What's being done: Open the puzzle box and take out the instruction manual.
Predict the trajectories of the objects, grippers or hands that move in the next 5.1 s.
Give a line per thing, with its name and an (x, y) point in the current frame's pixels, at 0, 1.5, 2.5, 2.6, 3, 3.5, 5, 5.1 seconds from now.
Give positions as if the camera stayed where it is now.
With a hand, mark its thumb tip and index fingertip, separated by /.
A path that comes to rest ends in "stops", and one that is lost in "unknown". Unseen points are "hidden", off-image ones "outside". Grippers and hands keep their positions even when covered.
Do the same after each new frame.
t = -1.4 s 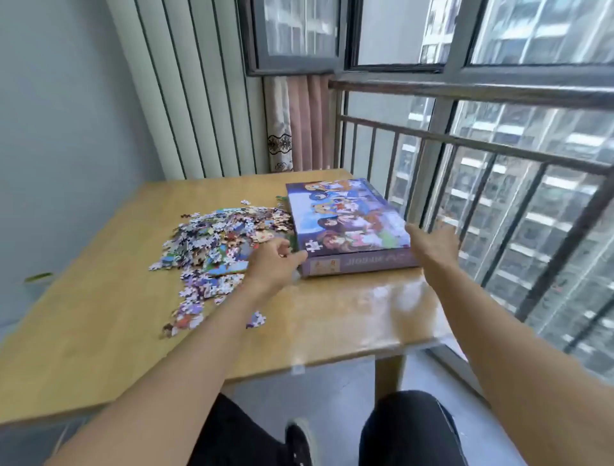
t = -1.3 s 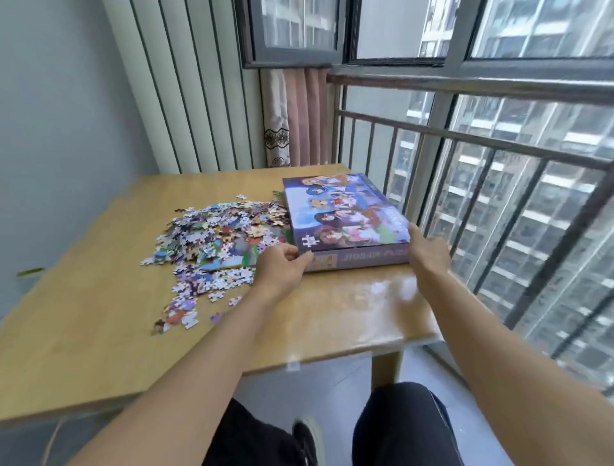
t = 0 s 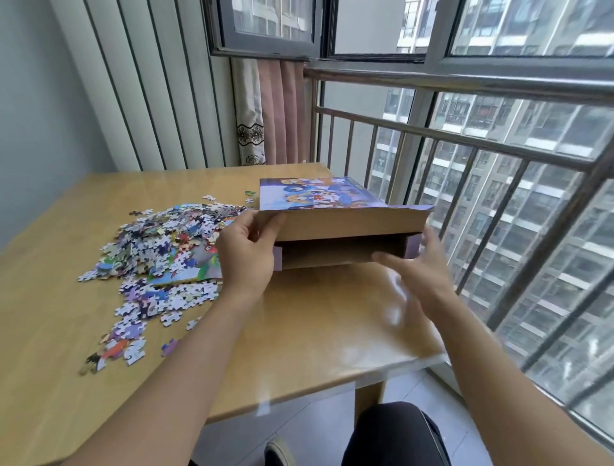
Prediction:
purple jigsaw puzzle box: (331, 209) (342, 223) stops
colorful dinosaur picture sheets (manual): (197, 267) (197, 263) (206, 221) (205, 219) (195, 178) (199, 191) (222, 255) (231, 256)
left hand: (280, 214)/(278, 214) (196, 278)/(191, 251) (199, 259)/(178, 233) (199, 259)/(174, 234) (172, 233)/(154, 212) (156, 229)/(159, 214) (151, 227)/(166, 224) (159, 217)/(177, 222)
right hand: (377, 256)/(402, 236) (242, 238)/(243, 240) (233, 187)/(247, 173) (233, 179)/(248, 168) (210, 121)/(230, 111) (227, 141)/(246, 154) (251, 229)/(250, 226) (254, 229)/(250, 227)

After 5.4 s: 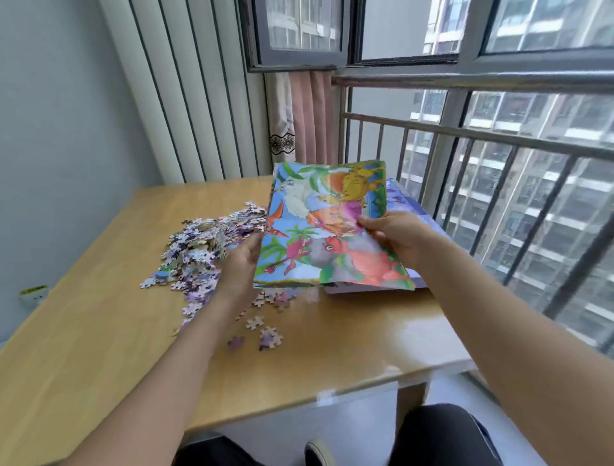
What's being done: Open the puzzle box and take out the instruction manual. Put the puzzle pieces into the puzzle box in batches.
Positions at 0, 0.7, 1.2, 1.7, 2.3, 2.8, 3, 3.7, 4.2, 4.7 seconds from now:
purple jigsaw puzzle box: (401, 216) (383, 191) (377, 205) (377, 208) (377, 214) (372, 219) (372, 217) (374, 216) (343, 217) (354, 207)
colorful dinosaur picture sheets (manual): (328, 226) (407, 293) (429, 307) (384, 273) hidden hidden hidden hidden hidden hidden
left hand: (274, 248)/(283, 241) (329, 211)/(318, 228) (322, 190)/(308, 220) (324, 204)/(311, 230) (325, 213)/(319, 232) (326, 238)/(310, 260) (328, 242)/(329, 250) (327, 261)/(330, 244) (245, 341)/(234, 277) (252, 285)/(235, 257)
right hand: (356, 222)/(359, 224) (430, 263)/(416, 264) (450, 295)/(444, 302) (427, 249)/(425, 256) (421, 248)/(420, 244) (361, 274)/(357, 270) (355, 269)/(349, 260) (325, 256)/(327, 246) (289, 260)/(292, 245) (331, 250)/(331, 255)

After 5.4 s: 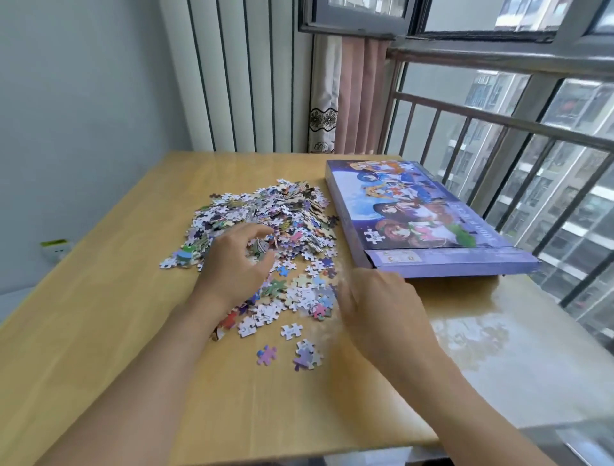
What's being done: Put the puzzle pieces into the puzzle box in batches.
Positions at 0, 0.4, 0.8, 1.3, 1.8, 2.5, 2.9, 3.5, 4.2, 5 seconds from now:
purple jigsaw puzzle box: (411, 211) (411, 211) (411, 211) (411, 211) (411, 211) (411, 211) (411, 211) (411, 211) (420, 198) (415, 195)
handful of puzzle pieces: hidden hidden (275, 239) (272, 237) (279, 256) (322, 265) (335, 281) (391, 307) (435, 238) (410, 228)
left hand: (272, 250)/(273, 229) (262, 252)/(242, 217) (264, 246)/(250, 214) (267, 252)/(256, 215) (270, 252)/(273, 239) (279, 244)/(283, 237) (305, 246)/(314, 234) (353, 273)/(375, 241) (395, 190)/(383, 212) (383, 192)/(363, 222)
right hand: (342, 278)/(360, 303) (266, 226)/(313, 229) (261, 220)/(289, 226) (280, 238)/(291, 240) (267, 252)/(279, 247) (312, 261)/(328, 248) (333, 285)/(345, 278) (389, 314)/(396, 304) (434, 242)/(439, 237) (448, 243)/(436, 227)

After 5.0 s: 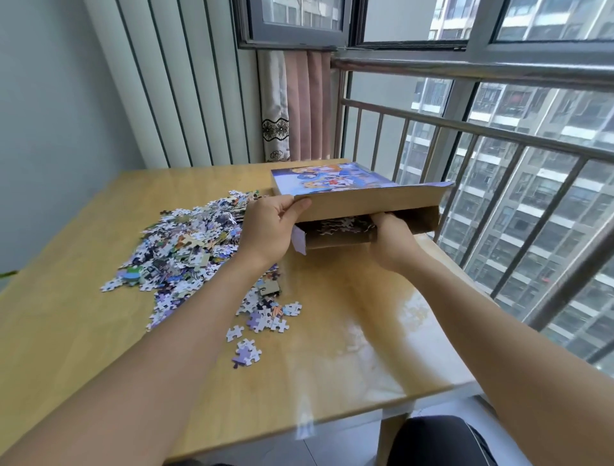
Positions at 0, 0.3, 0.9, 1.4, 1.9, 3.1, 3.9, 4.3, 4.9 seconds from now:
purple jigsaw puzzle box: (350, 196) (347, 204) (350, 212) (350, 212) (350, 212) (350, 212) (350, 212) (350, 212) (355, 196)
handful of puzzle pieces: (343, 227) (328, 240) hidden hidden hidden hidden hidden hidden hidden
handful of puzzle pieces: hidden hidden hidden hidden (199, 251) (211, 252) (239, 261) (306, 302) (358, 247)
left hand: (306, 197)/(293, 225) (305, 215)/(293, 244) (188, 261)/(160, 251) (160, 261)/(150, 247) (179, 262)/(170, 236) (193, 270)/(190, 243) (193, 269)/(190, 252) (266, 281)/(271, 246) (326, 204)/(323, 212)
right hand: (375, 236)/(367, 224) (358, 254)/(332, 242) (226, 295)/(265, 291) (208, 227)/(236, 235) (181, 234)/(201, 237) (203, 259)/(232, 234) (239, 253)/(248, 251) (311, 304)/(310, 303) (361, 247)/(361, 245)

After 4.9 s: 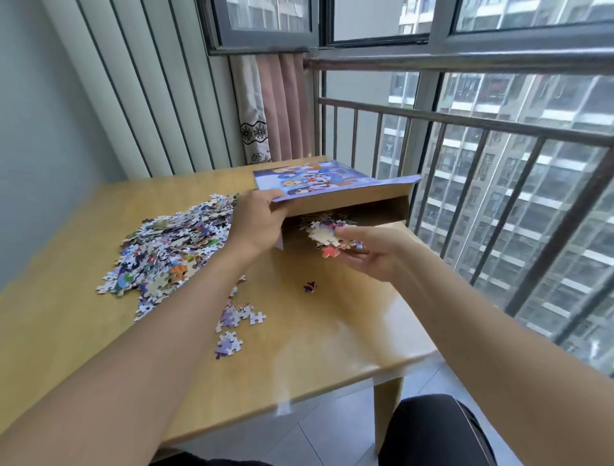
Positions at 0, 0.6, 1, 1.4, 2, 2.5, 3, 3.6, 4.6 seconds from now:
purple jigsaw puzzle box: (328, 190) (345, 179) (343, 178) (345, 163) (334, 139) (331, 192) (328, 204) stops
handful of puzzle pieces: (329, 236) (317, 204) (318, 199) (308, 181) hidden hidden hidden hidden hidden
left hand: (295, 198)/(294, 206) (292, 169)/(293, 171) (287, 165)/(291, 174) (289, 140)/(279, 162) (257, 107)/(264, 117) (282, 191)/(277, 216) (264, 241)/(267, 230) (151, 248)/(143, 233) (164, 254)/(158, 235)
right hand: (331, 235)/(332, 234) (334, 192)/(336, 187) (339, 206)/(342, 200) (339, 203)/(325, 184) (336, 150)/(328, 153) (300, 256)/(309, 266) (256, 302)/(246, 290) (193, 210)/(226, 187) (185, 235)/(204, 226)

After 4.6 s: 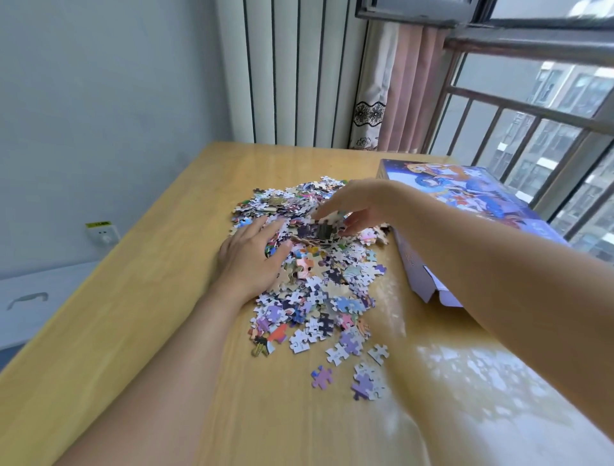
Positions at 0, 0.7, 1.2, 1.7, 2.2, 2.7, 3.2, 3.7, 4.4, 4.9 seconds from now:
purple jigsaw puzzle box: (470, 217) (470, 217) (470, 217) (470, 217) (470, 217) (490, 212) (539, 208) (555, 195) (589, 115) (563, 200)
handful of puzzle pieces: (326, 229) (334, 236) (328, 238) (359, 241) (445, 362) (557, 303) (529, 237) (600, 231) (558, 224) (535, 219)
left hand: (288, 238)/(281, 215) (286, 239)/(282, 217) (284, 240)/(279, 216) (282, 239)/(287, 221) (405, 297)/(413, 260) (514, 205)/(492, 218) (566, 161)/(540, 185) (561, 140)/(543, 168) (583, 34)/(561, 24) (497, 159)/(456, 198)
right hand: (313, 222)/(326, 214) (314, 246)/(326, 225) (308, 247)/(332, 229) (340, 239)/(347, 238) (426, 360)/(419, 351) (536, 286)/(545, 287) (562, 233)/(551, 218) (591, 252)/(602, 240) outside (566, 250)/(555, 246)

